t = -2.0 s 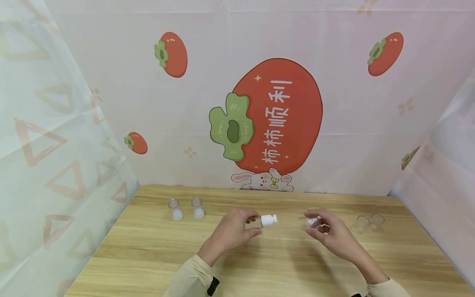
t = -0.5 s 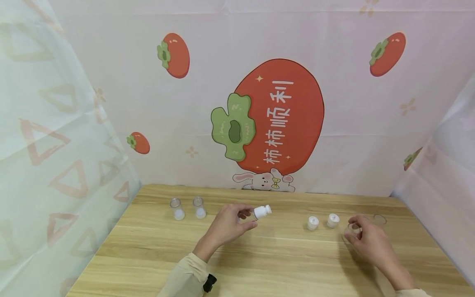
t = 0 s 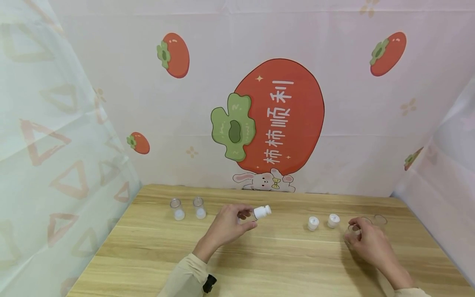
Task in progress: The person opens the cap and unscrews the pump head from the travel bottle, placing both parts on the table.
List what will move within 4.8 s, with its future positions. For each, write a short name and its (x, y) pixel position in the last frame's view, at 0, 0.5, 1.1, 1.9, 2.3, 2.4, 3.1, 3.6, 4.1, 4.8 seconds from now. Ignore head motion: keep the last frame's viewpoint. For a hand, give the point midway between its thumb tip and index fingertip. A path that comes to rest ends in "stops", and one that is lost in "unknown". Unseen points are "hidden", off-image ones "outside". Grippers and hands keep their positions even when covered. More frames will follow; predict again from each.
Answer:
clear travel bottle: (247, 215) (248, 216) (251, 219) (257, 222) (259, 225) (259, 225) (263, 228) stops
white pump head: (262, 212) (262, 212) (266, 216) (272, 221) (275, 224) (276, 224) (278, 226) stops
left hand: (252, 218) (253, 219) (256, 223) (261, 227) (263, 229) (263, 229) (265, 231) (267, 232) (268, 234) (268, 236)
right hand: (346, 231) (345, 229) (336, 224) (307, 222) (290, 223) (287, 224) (273, 228) (271, 231) stops

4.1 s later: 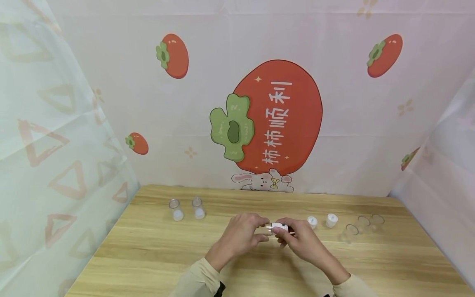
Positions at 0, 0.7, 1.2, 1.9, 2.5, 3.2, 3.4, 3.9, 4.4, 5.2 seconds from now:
white pump head: (279, 228) (279, 229) (279, 231) (278, 226) (280, 228) (280, 226) (281, 226) (283, 226) (291, 226) (286, 229)
left hand: (267, 234) (267, 236) (267, 236) (266, 231) (267, 233) (266, 232) (266, 232) (265, 232) (259, 230) (258, 229)
right hand: (269, 232) (269, 233) (270, 230) (270, 227) (272, 228) (272, 225) (272, 228) (276, 229) (281, 226) (282, 229)

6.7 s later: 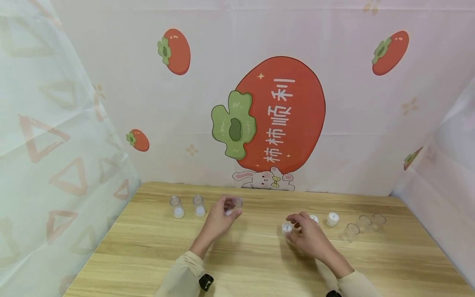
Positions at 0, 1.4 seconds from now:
clear travel bottle: (233, 206) (223, 205)
left hand: (236, 206) (221, 203)

